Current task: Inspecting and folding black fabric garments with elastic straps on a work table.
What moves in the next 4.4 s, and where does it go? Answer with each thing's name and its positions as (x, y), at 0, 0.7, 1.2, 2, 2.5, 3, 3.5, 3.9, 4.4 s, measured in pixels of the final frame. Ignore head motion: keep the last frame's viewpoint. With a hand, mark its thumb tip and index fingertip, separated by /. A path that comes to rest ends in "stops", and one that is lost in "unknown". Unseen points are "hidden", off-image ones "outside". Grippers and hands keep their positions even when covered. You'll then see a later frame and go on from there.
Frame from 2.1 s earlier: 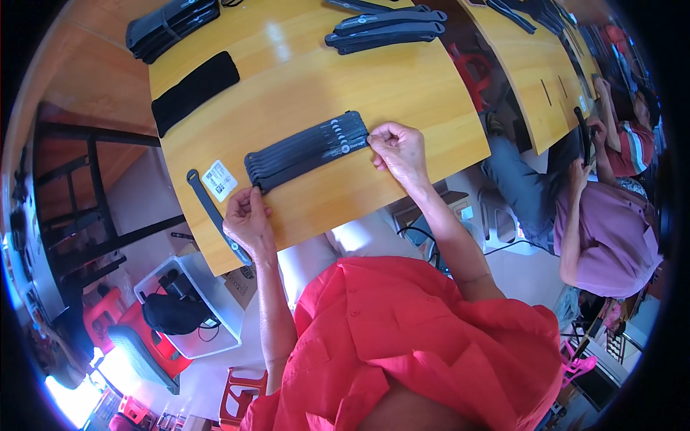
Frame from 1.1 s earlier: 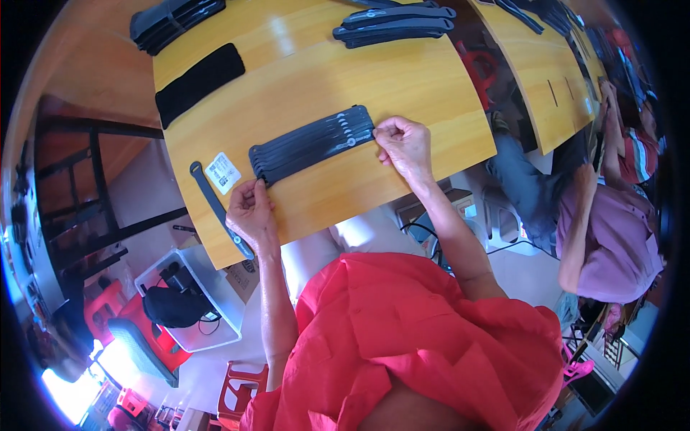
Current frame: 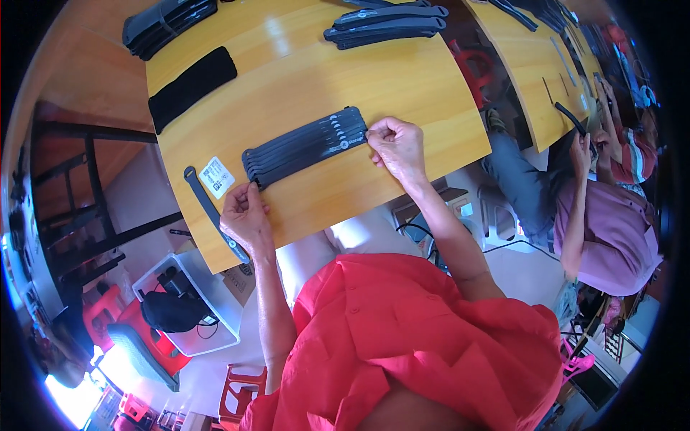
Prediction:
left hand: (251, 184)/(252, 185) (251, 183)/(253, 186) (251, 183)/(252, 186) (253, 182)/(253, 185) (253, 181)/(252, 186) (242, 184)/(233, 177) (303, 186)/(254, 154) (302, 183)/(254, 152) (300, 185)/(249, 158)
right hand: (369, 134)/(369, 136) (369, 134)/(370, 135) (369, 134)/(369, 137) (370, 134)/(371, 136) (368, 131)/(370, 134) (384, 118)/(382, 116) (302, 172)/(316, 121) (311, 161)/(326, 114) (337, 138)/(352, 96)

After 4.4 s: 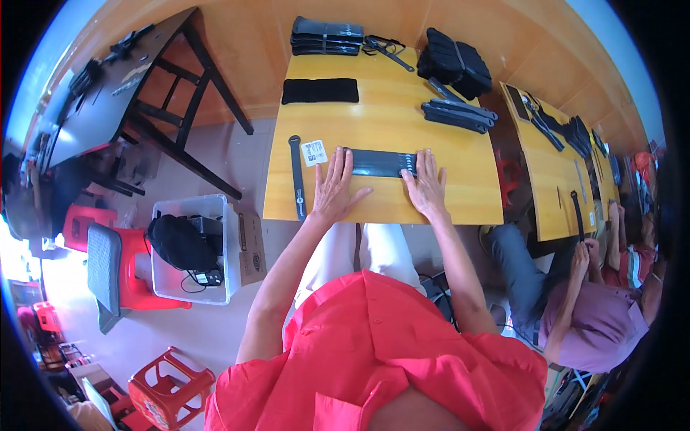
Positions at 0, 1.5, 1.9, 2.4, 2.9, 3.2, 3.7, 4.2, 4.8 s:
thin stack of dark gray straps: (298, 179) (317, 195) (316, 196) (314, 198) (308, 197) (310, 195) (318, 201) (313, 233) (329, 245)
left hand: (369, 188)/(347, 151) (334, 215)/(351, 205) (344, 224)/(349, 206) (343, 225)/(348, 210) (349, 226)/(348, 210) (348, 227)/(346, 213) (349, 232)/(332, 238) (332, 255)/(315, 271) (332, 252)/(336, 276)
right hand: (405, 172)/(425, 151) (367, 234)/(361, 224) (368, 236)/(361, 226) (365, 238)/(361, 230) (369, 234)/(365, 227) (367, 237)/(362, 232) (354, 240)/(354, 239) (335, 260)/(337, 260) (348, 247)/(346, 257)

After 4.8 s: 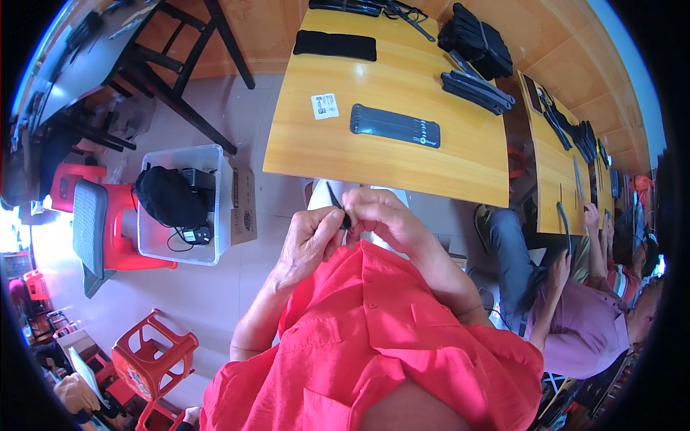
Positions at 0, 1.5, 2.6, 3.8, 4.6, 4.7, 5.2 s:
dark gray hook-and-loop strap: hidden (450, 205) (420, 231) (396, 146) stops
thin stack of dark gray straps: (337, 206) (226, 179) (302, 123) stops
left hand: (340, 214)/(342, 242) (157, 211)/(165, 235) (391, 211)/(387, 185) (347, 135)/(346, 137) stops
right hand: (359, 209)/(355, 221) (493, 192)/(493, 205) (425, 234)/(419, 221) (437, 156)/(437, 156) stops

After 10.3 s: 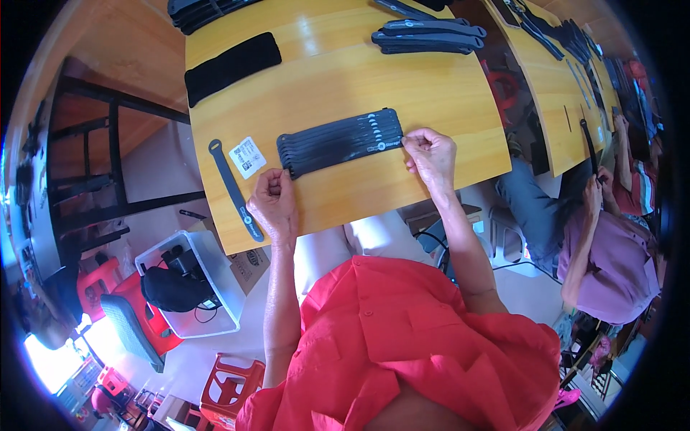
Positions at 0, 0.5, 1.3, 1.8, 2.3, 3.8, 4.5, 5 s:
left hand: (285, 172)/(283, 173) (283, 171)/(282, 173) (283, 172)/(282, 174) (284, 171)/(283, 173) (284, 165)/(281, 167) (379, 196)/(346, 152) (376, 189)/(339, 140) unknown
right hand: (406, 138)/(405, 142) (406, 139)/(404, 141) (406, 141)/(405, 143) (405, 140)/(405, 143) (404, 134)/(404, 135) (377, 169)/(377, 144) (366, 173)/(374, 134) (358, 157)/(363, 116)

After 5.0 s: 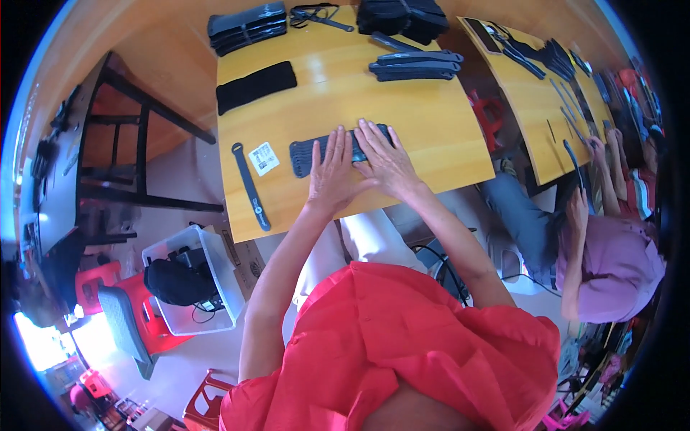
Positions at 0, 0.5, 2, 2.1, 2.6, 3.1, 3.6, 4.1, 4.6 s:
thin stack of dark gray straps: (249, 187) (249, 187) (263, 189) (260, 201) (260, 230) (256, 232) (250, 230) (255, 230) (250, 241)
right hand: (357, 165)/(362, 131) (360, 165)/(364, 131) (288, 235)/(274, 227) (288, 245)/(275, 238) (310, 251)/(301, 243) (311, 248)/(305, 243) (317, 245)/(304, 238) (312, 242)/(309, 242) (310, 238)/(308, 237)

